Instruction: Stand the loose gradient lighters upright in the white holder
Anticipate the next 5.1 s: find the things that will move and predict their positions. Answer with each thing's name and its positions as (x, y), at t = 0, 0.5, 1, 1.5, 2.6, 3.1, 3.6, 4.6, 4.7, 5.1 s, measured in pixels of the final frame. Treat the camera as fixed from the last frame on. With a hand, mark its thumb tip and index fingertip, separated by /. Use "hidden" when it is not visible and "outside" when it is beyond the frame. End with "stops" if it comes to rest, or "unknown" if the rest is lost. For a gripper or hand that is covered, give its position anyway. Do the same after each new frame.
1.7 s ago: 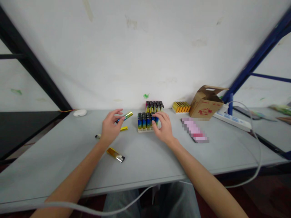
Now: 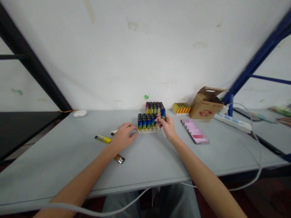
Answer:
blue gradient lighter: (163, 115) (168, 115) (164, 118) (163, 118) (167, 119) (167, 119) (164, 120) (161, 121) (158, 121) (156, 121)
white holder with blue lighters: (148, 124) (149, 124) (146, 126) (142, 128) (144, 125) stops
left hand: (136, 132)/(137, 131) (137, 135)/(140, 133) (135, 135)/(135, 137) (132, 136)/(131, 138) (137, 134)/(135, 135) stops
right hand: (158, 117)/(158, 116) (164, 116)/(164, 117) (163, 116)/(160, 117) (164, 115)/(159, 116) (171, 111)/(169, 123) (168, 112)/(169, 123) (164, 113)/(165, 123) (162, 113)/(159, 124) (160, 115)/(156, 122) (155, 119)/(152, 119)

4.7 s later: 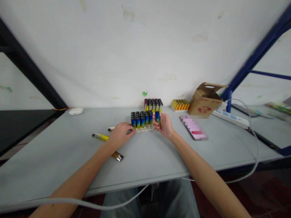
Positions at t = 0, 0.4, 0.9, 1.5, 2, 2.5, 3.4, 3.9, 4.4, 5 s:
blue gradient lighter: (157, 118) (154, 118) (153, 119) (150, 118) (150, 118) hidden hidden hidden hidden hidden
yellow-silver gradient lighter: hidden hidden hidden hidden hidden hidden (158, 120) (163, 112) (164, 114) (154, 121)
left hand: (135, 131)/(135, 133) (135, 131)/(134, 134) (135, 131)/(134, 134) (135, 131)/(134, 134) (134, 131)/(134, 133) (131, 132)/(131, 135) (130, 135)/(128, 136) (138, 131)/(134, 133) (139, 128)/(136, 130) (133, 121)/(130, 127)
right hand: (159, 112)/(155, 119) (154, 116)/(150, 116) (154, 115)/(149, 116) (150, 121)/(151, 118) (149, 122)/(149, 118) (152, 119)/(149, 112) (158, 121)/(159, 121) (161, 115)/(162, 112) (162, 109)/(156, 113) (155, 115)/(145, 114)

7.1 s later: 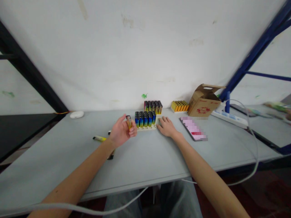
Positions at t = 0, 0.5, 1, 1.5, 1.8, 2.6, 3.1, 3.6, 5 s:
yellow-silver gradient lighter: (130, 123) (131, 125) (132, 126) (131, 128) (132, 128) (132, 128) (133, 129) (135, 126) (155, 122)
left hand: (129, 115)/(134, 126) (130, 114)/(133, 128) (132, 116)/(135, 130) (132, 121)/(132, 133) (133, 121)/(132, 132) (133, 121)/(134, 132) (133, 120)/(135, 132) (135, 123)/(140, 124) (144, 127)/(144, 129)
right hand: (157, 125)/(159, 120) (157, 125)/(158, 120) (157, 125)/(158, 120) (157, 125)/(158, 120) (157, 125)/(158, 120) (157, 125)/(158, 120) (157, 125)/(158, 121) (158, 124)/(159, 119) (157, 118)/(157, 114)

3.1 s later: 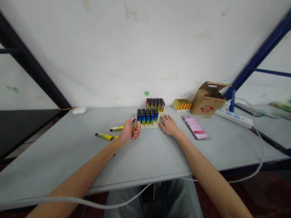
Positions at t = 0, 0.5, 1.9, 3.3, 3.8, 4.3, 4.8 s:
yellow-silver gradient lighter: (135, 126) (137, 123) (158, 120) stops
yellow-silver gradient lighter: (117, 128) (117, 128) (117, 128) (129, 125) (128, 123) (129, 123) (128, 115)
left hand: (135, 118)/(137, 129) (137, 121)/(142, 121) (146, 125)/(146, 126) (131, 127)/(134, 125) (129, 123)/(128, 122) (127, 126)/(127, 119) (129, 116)/(129, 116)
right hand: (159, 123)/(160, 119) (160, 122)/(161, 117) (159, 115)/(159, 112) (161, 117)/(158, 114) (161, 116)/(160, 112) (164, 119)/(162, 116) (161, 121)/(161, 119)

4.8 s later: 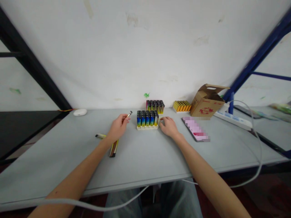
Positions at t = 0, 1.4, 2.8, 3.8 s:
yellow-silver gradient lighter: (128, 117) (128, 121) (125, 123) (128, 124)
left hand: (129, 118)/(129, 118) (134, 118)/(131, 121) (125, 115)/(126, 127) (129, 116)/(128, 128)

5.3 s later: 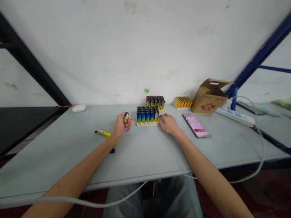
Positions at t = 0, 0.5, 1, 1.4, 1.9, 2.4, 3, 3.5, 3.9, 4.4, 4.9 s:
yellow-silver gradient lighter: (126, 119) (130, 116) (136, 120) (140, 126) (143, 122) (140, 119) (140, 119) (139, 118) (139, 118) hidden hidden
yellow-silver gradient lighter: (113, 149) (113, 149) (113, 149) (113, 149) (113, 149) (113, 149) (113, 142) (126, 126) (130, 123) (132, 118) (135, 120)
left hand: (126, 110)/(128, 121) (135, 114)/(135, 113) (140, 119)/(142, 119) (146, 128)/(148, 130) (140, 122)/(141, 124) (126, 126)/(124, 129) (119, 136)/(123, 131) (131, 125)/(133, 121) (130, 127)/(129, 126) (135, 122)/(133, 116) (140, 122)/(139, 120)
right hand: (159, 120)/(160, 118) (160, 120)/(160, 118) (160, 113)/(158, 110) (146, 123)/(143, 118) (146, 120)/(146, 116) (143, 119)/(141, 117) (143, 120)/(141, 118) (145, 121)/(141, 115) (152, 119)/(148, 113) (147, 123)/(143, 118) (141, 130)/(140, 130)

